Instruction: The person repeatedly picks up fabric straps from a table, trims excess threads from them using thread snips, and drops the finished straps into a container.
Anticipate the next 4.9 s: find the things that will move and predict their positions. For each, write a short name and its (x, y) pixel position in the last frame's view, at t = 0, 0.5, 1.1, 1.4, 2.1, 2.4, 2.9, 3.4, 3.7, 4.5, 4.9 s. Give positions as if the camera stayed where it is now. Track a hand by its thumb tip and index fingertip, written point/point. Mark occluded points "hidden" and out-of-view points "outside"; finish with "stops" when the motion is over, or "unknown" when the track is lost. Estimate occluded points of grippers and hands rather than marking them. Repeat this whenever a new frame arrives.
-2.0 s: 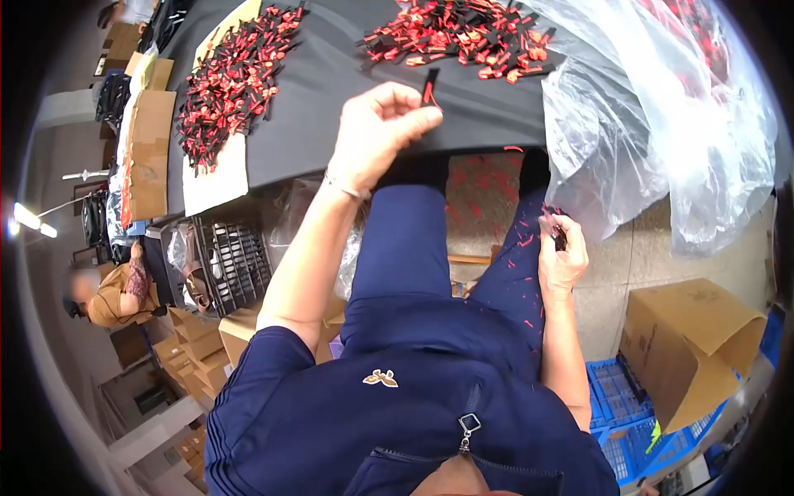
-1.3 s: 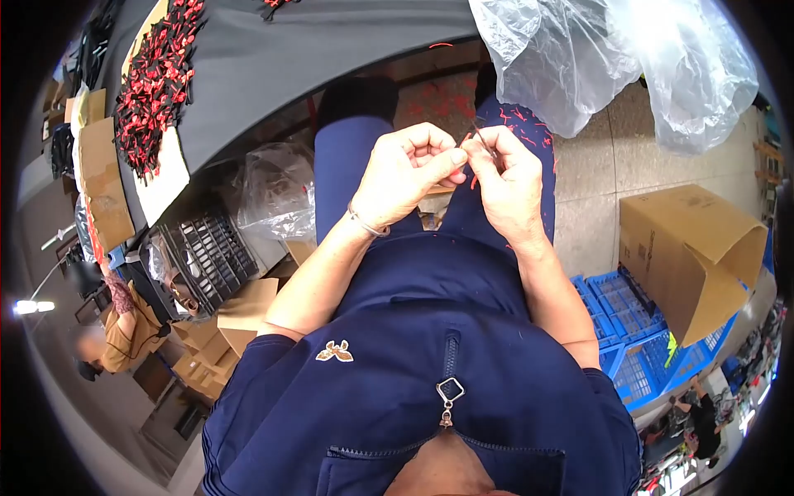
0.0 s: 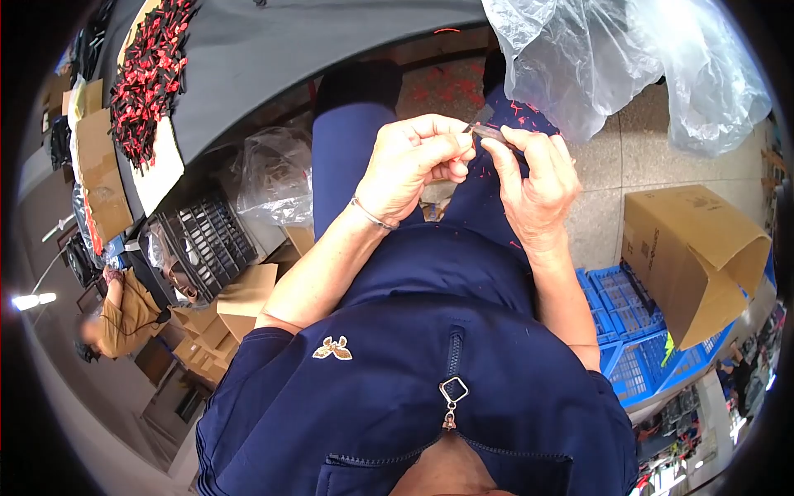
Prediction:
metal thread snips: (499, 136) (508, 134) (495, 154) (498, 151) (508, 111) (506, 105) (505, 106) (508, 105) (506, 105) (512, 124) (492, 125)
black and red fabric strap: (475, 124) (476, 147) (463, 143) (462, 144) (269, 176) hidden hidden hidden hidden hidden hidden
black and red fabric strap: hidden hidden hidden hidden hidden hidden hidden hidden outside (340, 10) (442, 111)
left hand: (460, 136)/(467, 133) (461, 155)/(467, 142) (454, 152)/(459, 149) (454, 151)/(457, 150) (269, 178)/(262, 174) (294, 210)/(290, 201) (262, 37)/(263, 14) outside outside (328, 25)/(332, 24) (431, 120)/(437, 116)
right hand: (490, 141)/(507, 133) (483, 142)/(490, 131) (483, 157)/(502, 151) (485, 155)/(501, 151) (493, 109)/(507, 103) (488, 107)/(508, 98) (507, 107)/(511, 98) (507, 105)/(515, 97) (507, 107)/(514, 99) (489, 125)/(510, 99) (468, 135)/(499, 113)

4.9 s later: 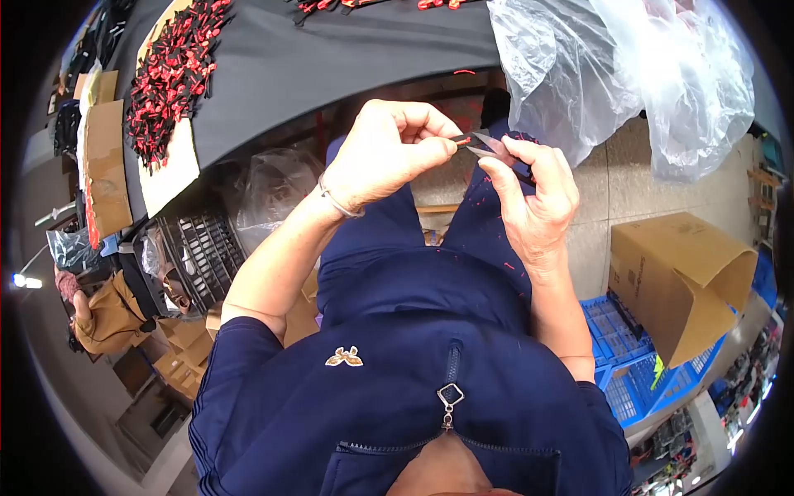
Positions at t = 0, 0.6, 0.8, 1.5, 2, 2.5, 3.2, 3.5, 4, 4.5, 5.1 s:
metal thread snips: (501, 154) (522, 147) (510, 144) (510, 162) (502, 164) (508, 150) (508, 146) (506, 143) (510, 144) (497, 146) (477, 163)
black and red fabric strap: (462, 140) (481, 149) (484, 157) (476, 159) (479, 154) (430, 149) hidden hidden hidden hidden hidden
black and red fabric strap: hidden hidden hidden hidden hidden hidden hidden hidden (305, 12) (327, 24) (453, 146)
left hand: (453, 147)/(456, 144) (462, 158)/(466, 153) (468, 163)/(479, 147) (462, 162)/(467, 160) (463, 160)/(469, 159) (416, 159)/(421, 156) (276, 200)/(276, 192) (286, 122)/(286, 104) (303, 20)/(296, 18) (310, 45)/(317, 43) (419, 165)/(429, 158)
right hand: (481, 162)/(508, 144) (500, 148)/(513, 136) (488, 150)/(491, 136) (495, 168)/(517, 154) (489, 172)/(509, 161) (499, 155)/(510, 152) (489, 144)/(510, 136) (491, 145)/(509, 133) (510, 147)/(518, 139) (498, 147)/(502, 140) (463, 175)/(489, 155)

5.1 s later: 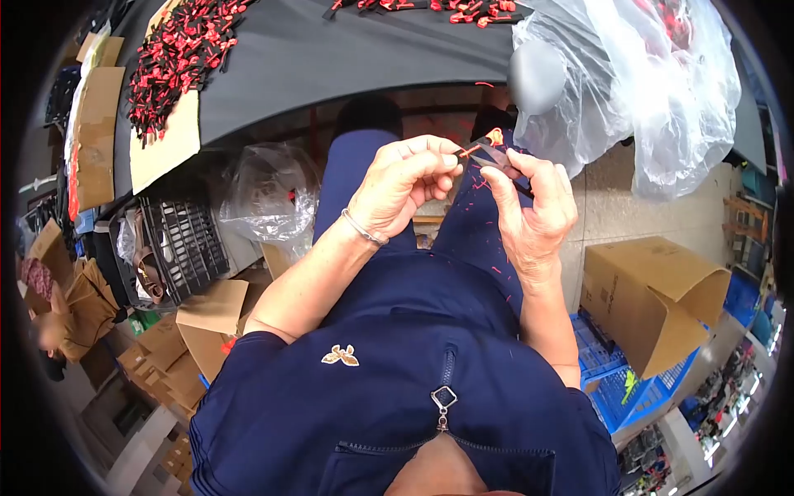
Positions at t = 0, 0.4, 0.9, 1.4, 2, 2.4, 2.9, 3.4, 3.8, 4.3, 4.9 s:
metal thread snips: (499, 161) (505, 173) (503, 175) (504, 177) (507, 174) (506, 177) (515, 158) (512, 176) (516, 200) (499, 221) (483, 217)
black and red fabric strap: (478, 145) (484, 157) (489, 163) (490, 167) (488, 160) (492, 162) (493, 168) (474, 199) (469, 193) (471, 220) (455, 203)
left hand: (445, 158)/(453, 154) (454, 166)/(465, 164) (462, 169)/(473, 168) (469, 172)/(476, 172) (467, 165)/(476, 165) (476, 172)/(483, 169) (472, 176)/(480, 173) (462, 213)/(468, 193) (448, 204)/(452, 202) (457, 222)/(468, 222) (434, 212)/(443, 209)
right hand: (484, 171)/(511, 155) (491, 179)/(516, 169) (493, 183)/(512, 169) (495, 184)/(508, 174) (501, 181)/(519, 171) (501, 184)/(519, 174) (506, 167)/(514, 157) (485, 178)/(487, 182) (483, 195)/(492, 181) (477, 220)/(478, 223) (470, 225)/(488, 213)

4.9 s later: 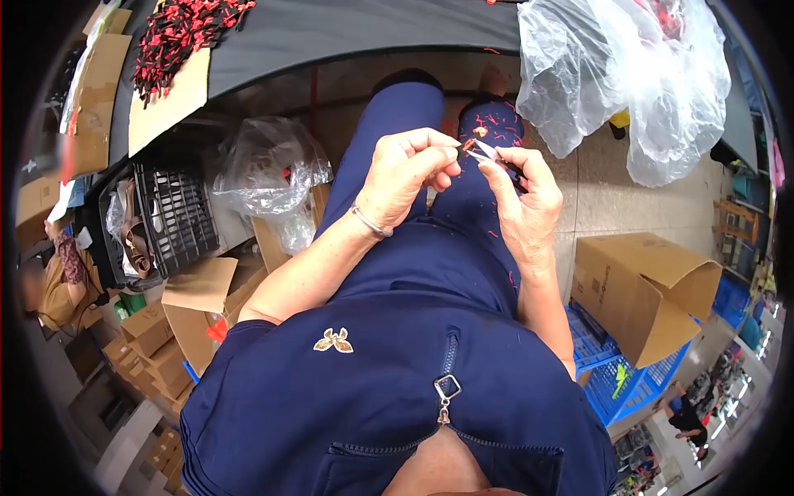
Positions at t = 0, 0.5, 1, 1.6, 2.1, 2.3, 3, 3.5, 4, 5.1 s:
metal thread snips: (495, 160) (496, 138) (508, 133) (515, 138) (516, 138) (519, 138) (485, 105) (504, 114) (498, 121) (508, 123)
black and red fabric strap: (469, 144) (469, 132) (303, 114) hidden hidden hidden hidden hidden hidden hidden
black and red fabric strap: hidden hidden hidden hidden outside outside (477, 90) (475, 108) (477, 112) (478, 124)
left hand: (449, 150)/(456, 151) (450, 133)/(458, 138) (298, 127)/(301, 121) (301, 71)/(304, 56) outside outside (449, 94)/(460, 99) (450, 110)/(461, 114) (454, 111)/(464, 119) (462, 126)/(469, 127)
right hand: (483, 167)/(500, 157) (481, 144)/(496, 139) (503, 136)/(506, 132) (496, 136)/(515, 125) (514, 138)/(521, 126) (514, 136)/(522, 128) (479, 113)/(498, 101) (493, 116)/(509, 111) (491, 129)/(511, 118) (490, 122)/(498, 110)

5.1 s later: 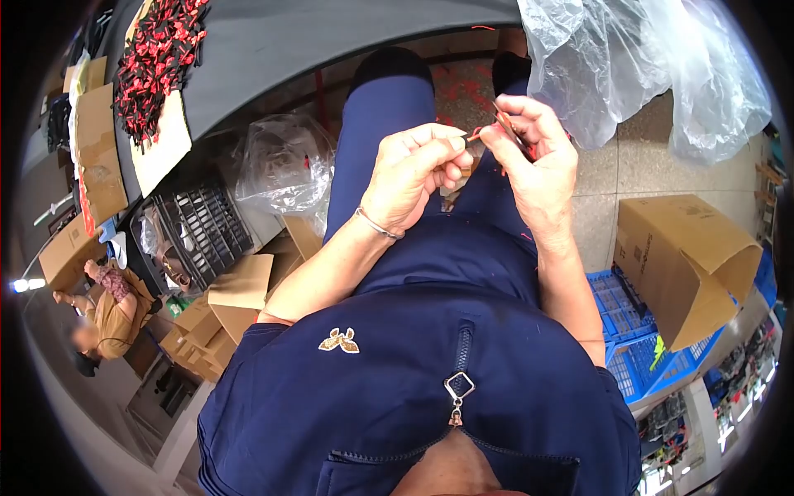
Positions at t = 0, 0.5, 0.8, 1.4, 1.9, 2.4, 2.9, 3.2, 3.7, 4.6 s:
metal thread snips: (512, 131) (497, 144) (498, 147) (516, 121) (529, 119) (520, 118) (525, 118) (524, 119) (526, 113) (519, 139)
black and red fabric strap: (474, 135) (480, 129) (483, 133) (310, 133) hidden hidden hidden hidden hidden hidden
black and red fabric strap: hidden hidden hidden hidden hidden hidden outside outside (488, 110) (484, 136)
left hand: (453, 141)/(464, 138) (459, 138)/(466, 135) (458, 139)/(466, 139) (302, 149)/(302, 145) (289, 191)/(291, 185) (328, 18)/(335, 4) outside outside (479, 114)/(484, 108) (474, 145)/(482, 138)
right hand: (488, 133)/(499, 113) (485, 151)/(507, 146) (491, 147)/(507, 145) (511, 125)/(515, 120) (518, 117)/(524, 111) (517, 120)/(527, 100) (526, 121)/(534, 105) (527, 121)/(533, 104) (506, 117)/(512, 105) (509, 149)/(532, 136)

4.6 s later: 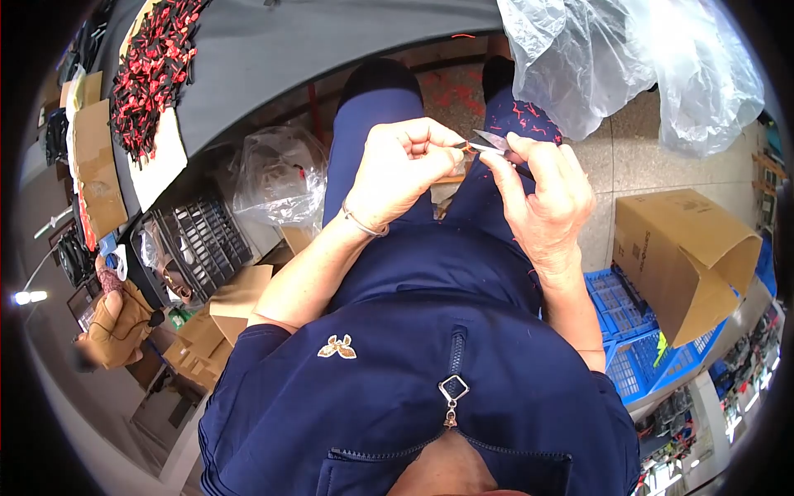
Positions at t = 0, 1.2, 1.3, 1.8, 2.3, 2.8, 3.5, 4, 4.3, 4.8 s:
metal thread snips: (499, 146) (495, 145) (489, 146) (500, 151) (510, 142) (481, 158) (488, 160) (516, 138) (506, 144) (532, 137)
black and red fabric strap: (464, 145) (468, 150) (472, 149) (472, 153) (444, 138) (457, 161) (466, 161) (474, 155) (477, 156) (477, 146)
left hand: (454, 154)/(463, 147) (461, 154)/(467, 154) (464, 154)/(469, 154) (465, 158)/(466, 160) (429, 147)/(436, 149) (444, 159)/(454, 155) (449, 163)/(462, 162) (455, 162)/(463, 157) (469, 166)/(474, 149) (457, 155)/(462, 154)
right hand: (489, 157)/(512, 143) (486, 155)/(502, 144) (487, 154)/(490, 148) (482, 159)/(495, 147) (502, 153)/(512, 141) (478, 164)/(498, 154) (487, 169)/(504, 160) (506, 144)/(511, 138) (482, 152)/(484, 146) (511, 137)/(525, 122)

